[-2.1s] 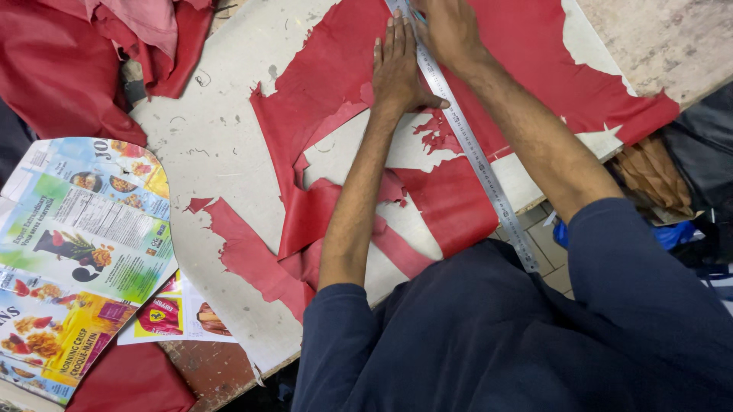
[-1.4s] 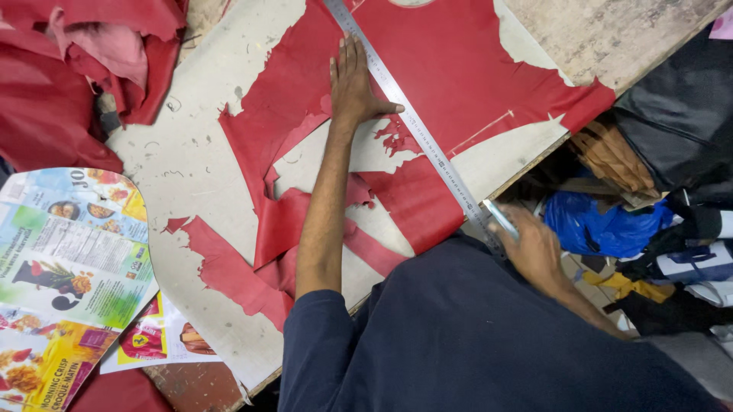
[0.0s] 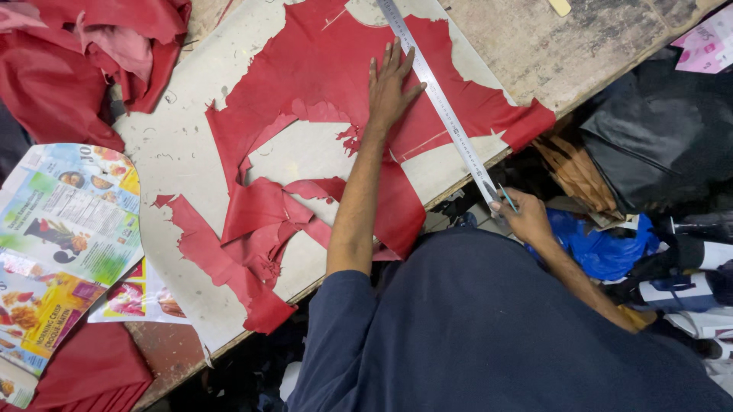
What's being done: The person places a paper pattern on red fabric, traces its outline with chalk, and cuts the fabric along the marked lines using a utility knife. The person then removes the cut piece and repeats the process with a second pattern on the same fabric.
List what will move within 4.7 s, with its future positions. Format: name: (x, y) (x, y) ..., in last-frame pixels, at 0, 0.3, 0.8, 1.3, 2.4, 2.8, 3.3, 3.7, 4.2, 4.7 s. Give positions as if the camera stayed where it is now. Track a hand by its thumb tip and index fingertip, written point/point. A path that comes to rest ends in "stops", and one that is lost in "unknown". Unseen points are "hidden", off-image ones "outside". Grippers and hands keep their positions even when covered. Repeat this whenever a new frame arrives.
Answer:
teal and silver utility knife: (508, 200) (505, 202) (500, 202) (500, 202) (503, 203) (493, 205) (506, 200) (508, 198) (509, 198) (534, 163)
left hand: (437, 82)/(420, 31) (442, 102)/(419, 35) (439, 101)/(416, 37) (436, 96)/(420, 48) (439, 95)/(424, 58) (438, 95)/(427, 55) (441, 97)/(426, 56) (442, 97)/(426, 55) (444, 95)/(427, 53) (459, 126)/(425, 56)
right hand: (492, 204)/(492, 195) (490, 205)/(490, 194) (486, 206)/(486, 193) (488, 205)/(486, 191) (488, 204)/(488, 191) (483, 207)/(480, 194) (495, 202)/(492, 190) (496, 201)/(495, 187) (496, 200)/(495, 186) (538, 171)/(533, 160)

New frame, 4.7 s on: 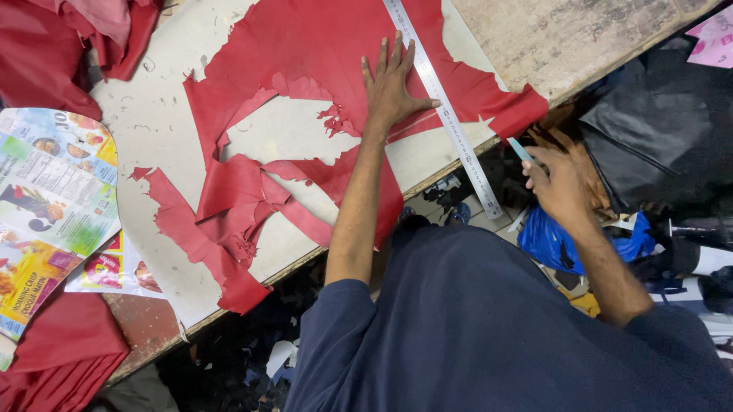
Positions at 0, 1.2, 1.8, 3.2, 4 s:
teal and silver utility knife: (522, 153) (440, 38) outside (505, 163) (564, 31)
left hand: (447, 110)/(414, 32) (443, 112)/(411, 36) (448, 118)/(414, 38) (438, 99)/(407, 28) (364, 147)/(358, 123)
right hand: (525, 162)/(522, 150) (436, 43)/(434, 21) outside (484, 170)/(486, 169) (537, 48)/(535, 33)

